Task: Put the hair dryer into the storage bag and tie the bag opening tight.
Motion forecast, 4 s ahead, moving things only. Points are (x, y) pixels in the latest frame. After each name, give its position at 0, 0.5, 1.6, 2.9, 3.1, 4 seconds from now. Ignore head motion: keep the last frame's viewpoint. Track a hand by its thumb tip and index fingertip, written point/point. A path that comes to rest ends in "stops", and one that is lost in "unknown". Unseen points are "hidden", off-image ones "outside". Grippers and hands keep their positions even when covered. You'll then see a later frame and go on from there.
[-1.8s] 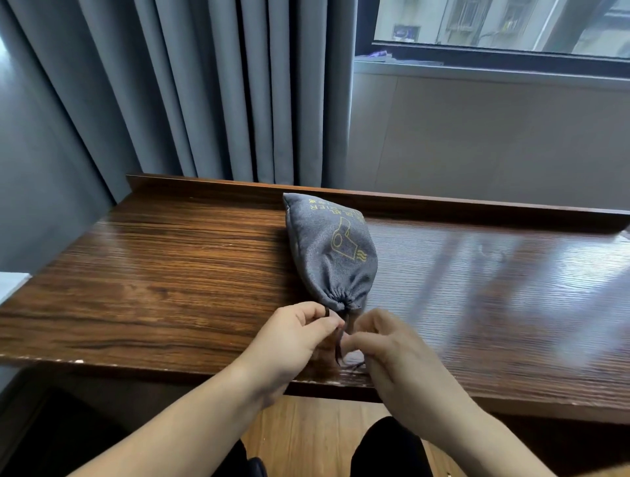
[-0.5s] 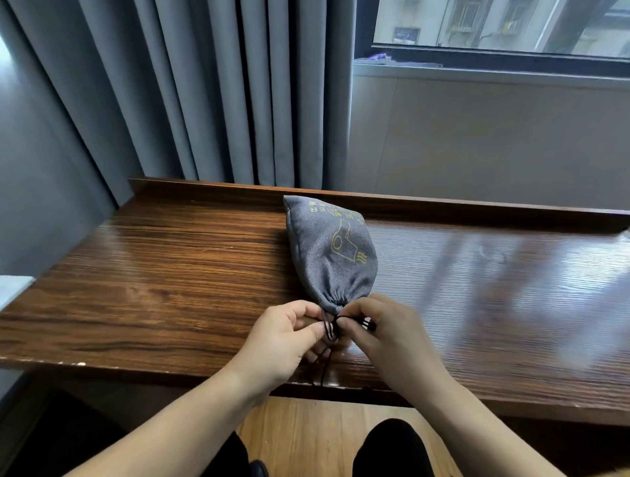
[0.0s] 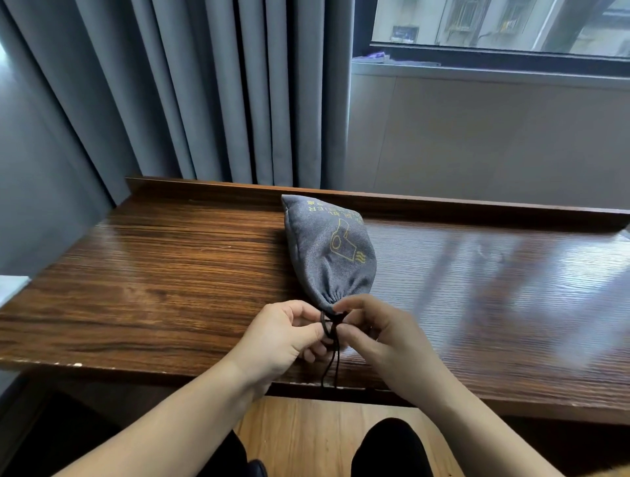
left hand: (326, 330)/(328, 328) (320, 319)/(321, 320) (323, 302)/(326, 302) (328, 298)/(328, 300) (330, 301)/(330, 301) (337, 305)/(324, 297)
right hand: (339, 329)/(334, 314) (345, 337)/(348, 319) (375, 315)/(378, 321) (339, 306)/(341, 311) (345, 308)/(346, 312) (335, 315)/(337, 322)

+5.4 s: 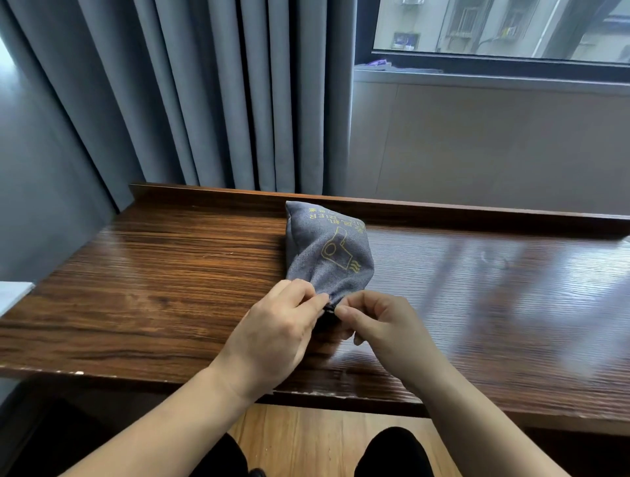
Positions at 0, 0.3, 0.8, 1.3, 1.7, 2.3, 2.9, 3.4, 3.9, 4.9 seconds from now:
gray drawstring hair dryer bag: (330, 254) (330, 256) (331, 258) (330, 259) (333, 261) (332, 234) (318, 222) (264, 222) (211, 217) (119, 206)
left hand: (319, 309)/(326, 294) (298, 313)/(292, 322) (283, 326)/(271, 335) (288, 320)/(281, 325) (308, 262)/(307, 234) (319, 240)/(319, 204) (302, 247)/(308, 200) (238, 245)/(244, 220) (183, 233)/(190, 215) (84, 216)/(104, 200)
right hand: (338, 308)/(337, 317) (348, 307)/(350, 315) (358, 313)/(363, 321) (358, 316)/(367, 323) (368, 270)/(372, 254) (340, 248)/(355, 209) (317, 251)/(337, 202) (274, 239)/(277, 192) (228, 232)/(227, 192) (132, 223)/(148, 192)

